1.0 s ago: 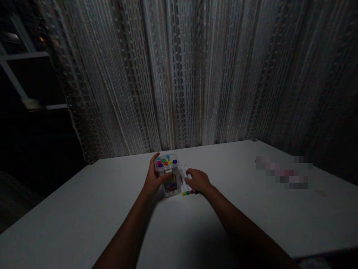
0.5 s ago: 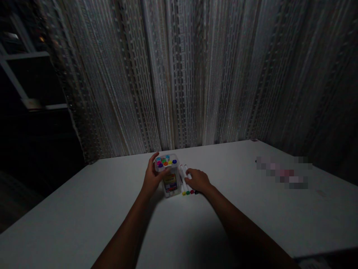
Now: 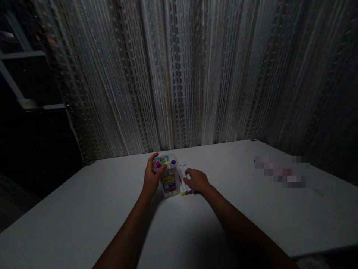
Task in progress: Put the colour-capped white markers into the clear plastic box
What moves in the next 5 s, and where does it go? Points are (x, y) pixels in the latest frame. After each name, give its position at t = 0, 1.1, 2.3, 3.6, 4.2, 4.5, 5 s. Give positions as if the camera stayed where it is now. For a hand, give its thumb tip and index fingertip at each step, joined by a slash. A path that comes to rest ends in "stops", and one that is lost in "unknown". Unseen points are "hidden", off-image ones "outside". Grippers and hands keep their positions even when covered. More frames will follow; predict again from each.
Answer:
white marker with red cap: (187, 182) (188, 181) (162, 145) (171, 158) hidden hidden hidden
left hand: (164, 162)/(159, 154) (171, 173)/(159, 154) (171, 178)/(165, 161) (169, 174)/(168, 162) (162, 160)/(161, 150) (158, 159)/(161, 153) (156, 162)/(159, 155)
right hand: (185, 178)/(185, 174) (185, 178)/(187, 176) (160, 150)/(160, 151) (171, 153)/(168, 156) (173, 156)/(165, 158) (181, 152)/(175, 151) (187, 176)/(185, 174)

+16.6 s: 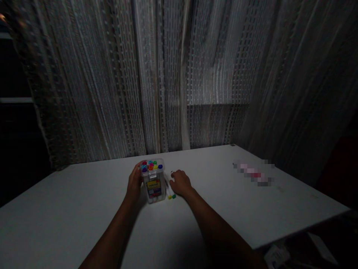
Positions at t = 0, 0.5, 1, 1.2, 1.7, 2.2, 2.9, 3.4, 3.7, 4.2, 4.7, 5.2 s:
white marker with green cap: (169, 185) (169, 185) (169, 185) (169, 185) (169, 185) (169, 185) (169, 185) (169, 185) (169, 185) (170, 186) (172, 163) (156, 144)
right hand: (171, 180)/(172, 176) (171, 180)/(172, 177) (172, 180)/(172, 176) (171, 180)/(172, 176) (171, 180)/(172, 176) (171, 180)/(172, 176) (171, 180)/(171, 176) (171, 180)/(171, 176) (171, 180)/(171, 176) (169, 179)/(170, 176) (173, 166)/(174, 167) (150, 146)/(153, 148)

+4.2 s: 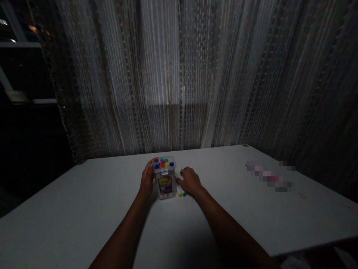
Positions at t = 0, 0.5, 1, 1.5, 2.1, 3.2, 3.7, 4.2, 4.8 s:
white marker with green cap: (181, 185) (182, 162) (168, 142) (161, 159) hidden hidden hidden hidden hidden
white marker with yellow cap: (178, 185) (178, 185) (178, 185) (178, 185) (178, 185) (178, 185) (180, 183) (180, 167) (186, 163)
right hand: (179, 177)/(181, 175) (183, 165)/(185, 166) (162, 144)/(165, 146) (158, 156)/(160, 159) (158, 158)/(162, 164) (178, 183)/(180, 179) (181, 183)/(182, 183) (184, 171)/(182, 166) (182, 171)/(184, 164)

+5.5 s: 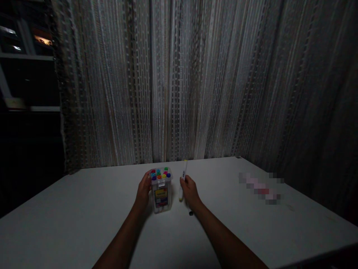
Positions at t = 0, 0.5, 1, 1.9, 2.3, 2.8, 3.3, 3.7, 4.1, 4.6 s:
white marker with yellow cap: (183, 180) (183, 184) (176, 180) (161, 170) (158, 170) hidden hidden hidden hidden hidden
white marker with black cap: (189, 206) (189, 206) (189, 206) (189, 206) (189, 206) (189, 206) (189, 195) (187, 190) (186, 173) (161, 153)
right hand: (180, 179)/(181, 182) (180, 182)/(189, 166) unknown

